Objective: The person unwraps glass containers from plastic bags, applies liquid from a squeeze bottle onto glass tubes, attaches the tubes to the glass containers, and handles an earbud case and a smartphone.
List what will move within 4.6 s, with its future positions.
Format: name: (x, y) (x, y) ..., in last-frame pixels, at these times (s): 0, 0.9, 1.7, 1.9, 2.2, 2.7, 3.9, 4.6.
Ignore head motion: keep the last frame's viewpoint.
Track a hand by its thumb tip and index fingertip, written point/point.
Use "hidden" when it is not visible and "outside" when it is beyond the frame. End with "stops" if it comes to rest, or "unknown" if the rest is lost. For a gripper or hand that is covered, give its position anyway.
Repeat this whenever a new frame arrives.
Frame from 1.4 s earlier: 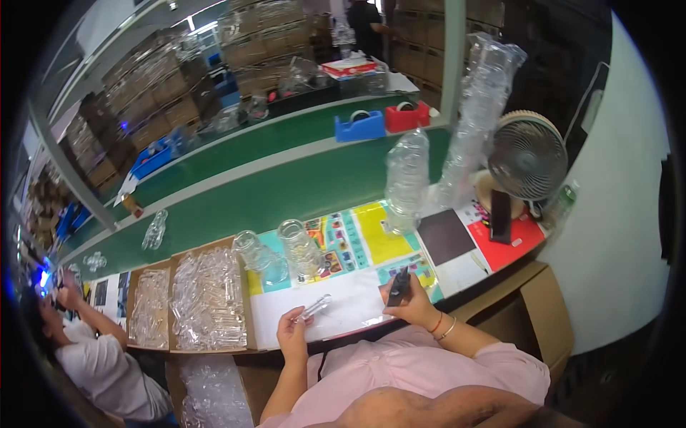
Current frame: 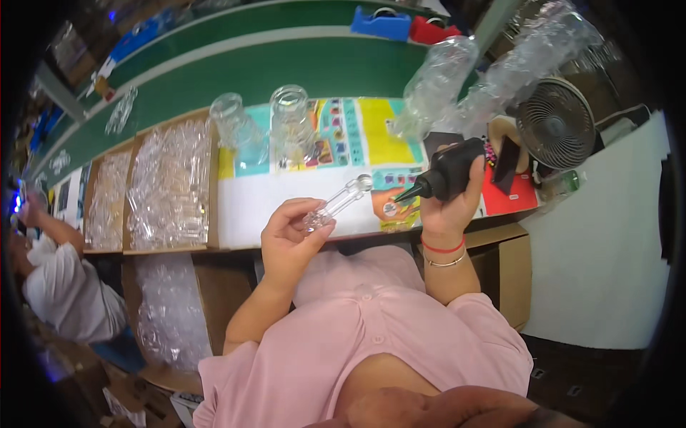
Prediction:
black squeeze bottle: (448, 171) (398, 226) (403, 228) (400, 244) (396, 262) (396, 277) (407, 203) (388, 171)
small clear glass tube: (339, 202) (341, 219) (338, 222) (332, 223) (329, 226) (326, 248) (331, 232) (276, 193)
left hand: (329, 228)/(314, 202) (330, 251)/(319, 225) (331, 254)/(322, 228) (329, 252)/(322, 227) (330, 250)/(321, 225) (324, 260)/(311, 223) (323, 238)/(307, 214) (259, 185)/(250, 172)
right hand: (482, 158)/(456, 147) (394, 240)/(410, 189) (397, 236)/(414, 192) (390, 257)/(416, 210) (376, 277)/(412, 240) (386, 305)/(427, 264) (422, 196)/(413, 175) (400, 153)/(390, 154)

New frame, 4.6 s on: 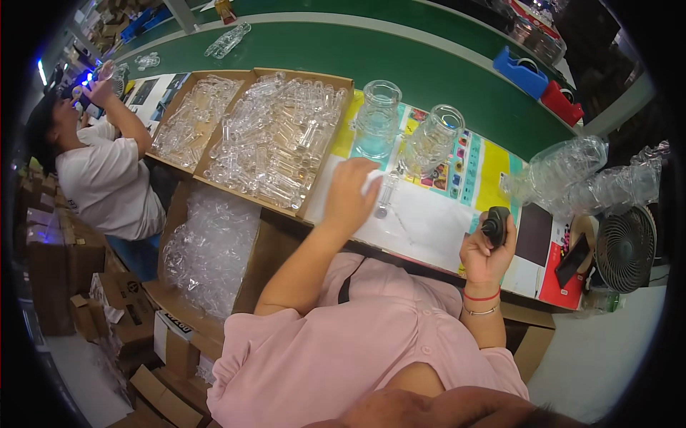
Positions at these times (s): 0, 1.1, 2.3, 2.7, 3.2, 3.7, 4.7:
black squeeze bottle: (494, 227) (522, 254) (523, 321) (525, 311) (518, 326) (514, 337) (520, 323)
small clear glass tube: hidden (458, 258) (490, 278) (490, 281) (474, 272) (477, 287) (471, 280)
left hand: (375, 178)/(372, 162) (415, 252)/(421, 228) (421, 288)/(428, 261) (420, 288)/(432, 265) (414, 277)/(427, 256) (421, 292)/(423, 253) (414, 282)/(413, 251)
right hand: (510, 216)/(503, 213) (541, 248)/(530, 236) (484, 329)/(527, 303) (495, 316)/(528, 285) (462, 334)/(513, 319) (465, 360)/(508, 338) (472, 337)/(518, 316)

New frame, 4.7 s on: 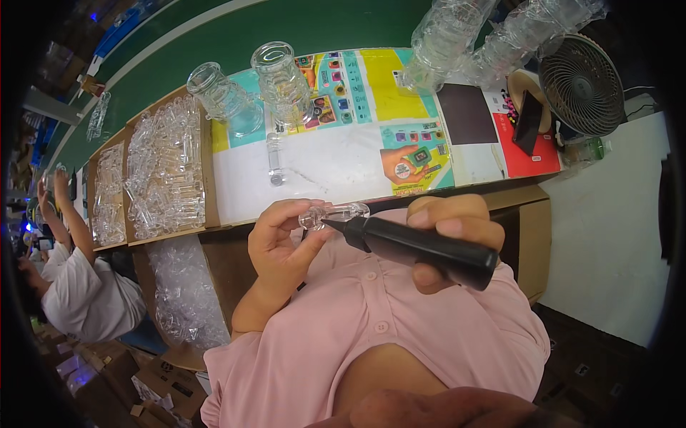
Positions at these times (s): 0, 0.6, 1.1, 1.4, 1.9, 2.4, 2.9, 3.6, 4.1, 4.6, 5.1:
black squeeze bottle: (422, 249) (415, 137) (422, 137) (465, 128) (488, 130) stops
small clear glass tube: (275, 160) (275, 160) (275, 160) (275, 160) (275, 160) (309, 155) (417, 161) (428, 177) (416, 199) (409, 205) (401, 212)
small clear glass tube: (334, 215) (240, 175) (240, 165) (240, 160) (243, 163) stops
clear molded glass container: (283, 86) (283, 86) (283, 86) (283, 86) (283, 86) (283, 86) (283, 86) (345, 133) (368, 161) (370, 172) (437, 266)
left hand: (328, 233)/(304, 205) (237, 165)/(228, 151) (243, 154)/(239, 146) (236, 163)/(231, 154) (275, 175)/(253, 176) (310, 178)/(293, 170) (317, 144)/(286, 124) (336, 185)/(330, 153) (356, 238)/(317, 170) (366, 242)/(328, 175) (380, 287)/(391, 217)
right hand: (402, 275)/(446, 227) (433, 116)/(420, 121) (439, 120)/(418, 126) (473, 124)/(459, 121) (490, 133)/(475, 122) (473, 153)/(444, 132) (432, 152)/(424, 125) (445, 165)/(426, 132) (426, 200)/(410, 160) (412, 213)/(409, 173) (447, 231)/(373, 200)

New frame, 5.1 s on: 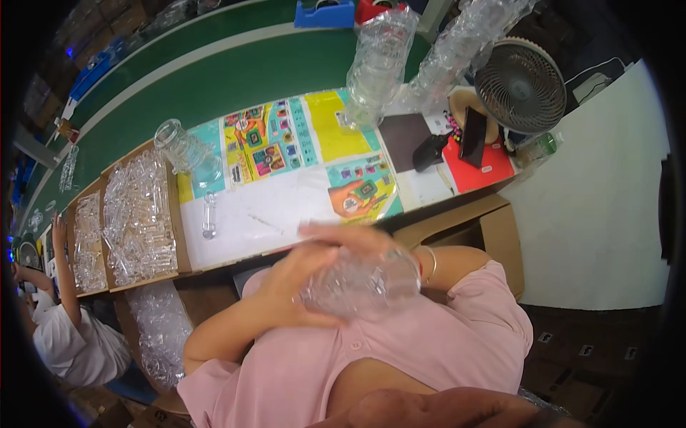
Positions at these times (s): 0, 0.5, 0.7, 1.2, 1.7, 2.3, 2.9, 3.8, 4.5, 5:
small clear glass tube: (346, 245) (343, 251) (339, 252) hidden hidden hidden (229, 290) hidden hidden hidden
small clear glass tube: (210, 215) (210, 215) (210, 215) (210, 215) (210, 215) (232, 221) (294, 253) hidden hidden hidden
clear molded glass container: (359, 285) (306, 210) (283, 208) (238, 215) (196, 274) (159, 277) (215, 261) (281, 314) (284, 351) (267, 287)
left hand: (339, 314)/(334, 250) (318, 256)/(301, 204) (287, 262)/(280, 209) (289, 285)/(243, 226) (201, 280)/(231, 248) (187, 304)/(181, 271) (254, 294)/(234, 248) (294, 317)/(297, 245) (282, 291)/(312, 270) (254, 241)/(297, 227)
right hand: (381, 255)/(315, 237) (329, 179)/(298, 192) (313, 159)/(272, 190) (306, 254)/(301, 180) (255, 262)/(244, 270) (244, 221)/(231, 209) (299, 268)/(276, 239) (336, 264)/(291, 253) (294, 258)/(274, 263) (308, 180)/(276, 220)

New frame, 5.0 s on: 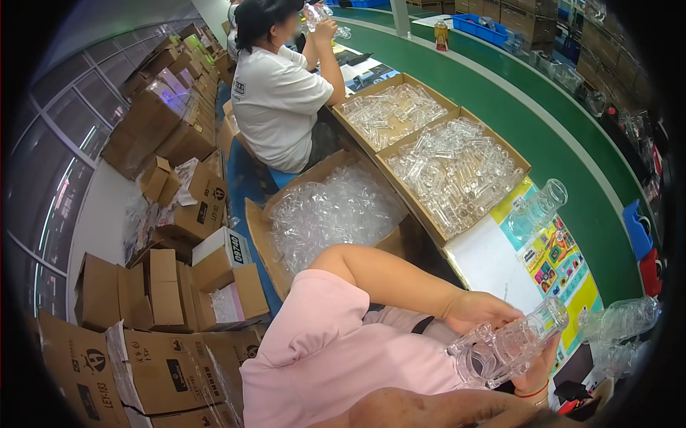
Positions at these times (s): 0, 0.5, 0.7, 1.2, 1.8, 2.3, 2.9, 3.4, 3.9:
small clear glass tube: hidden hidden hidden (480, 321) (571, 199) (571, 204) (571, 204) hidden hidden
small clear glass tube: hidden hidden hidden (520, 369) (596, 234) (598, 222) (598, 222) hidden hidden
clear molded glass container: (508, 345) (496, 389) (507, 384) (546, 335) (601, 215) (590, 204) stops
left hand: (522, 314)/(532, 337) (493, 370)/(516, 370) (499, 354)/(505, 367) (489, 347)/(499, 333) (588, 228)/(579, 220) (481, 285)/(493, 278) (372, 127)/(376, 122) (373, 124)/(371, 117) (430, 150)/(431, 140)
right hand: (559, 326)/(524, 315) (503, 378)/(479, 361) (516, 373)/(482, 360) (557, 346)/(539, 322) (517, 351)/(525, 344) (519, 356)/(523, 350) (520, 351)/(525, 344) (514, 350)/(520, 343) (544, 377)/(558, 377)

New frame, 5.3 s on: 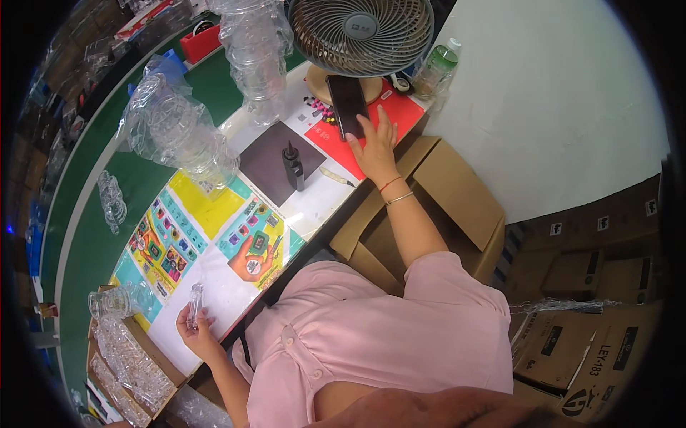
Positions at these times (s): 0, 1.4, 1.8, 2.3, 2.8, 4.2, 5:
small clear glass tube: (195, 306) (196, 305) (195, 309) (198, 309) (193, 314) (218, 284) (192, 274)
white earbud: hidden hidden (401, 119) (378, 113) stops
left hand: (199, 312)/(189, 306) (201, 312)/(188, 308) (201, 317)/(188, 314) (202, 317)/(187, 312) (198, 318)/(182, 315) (212, 300)/(201, 292) (202, 292)/(181, 280)

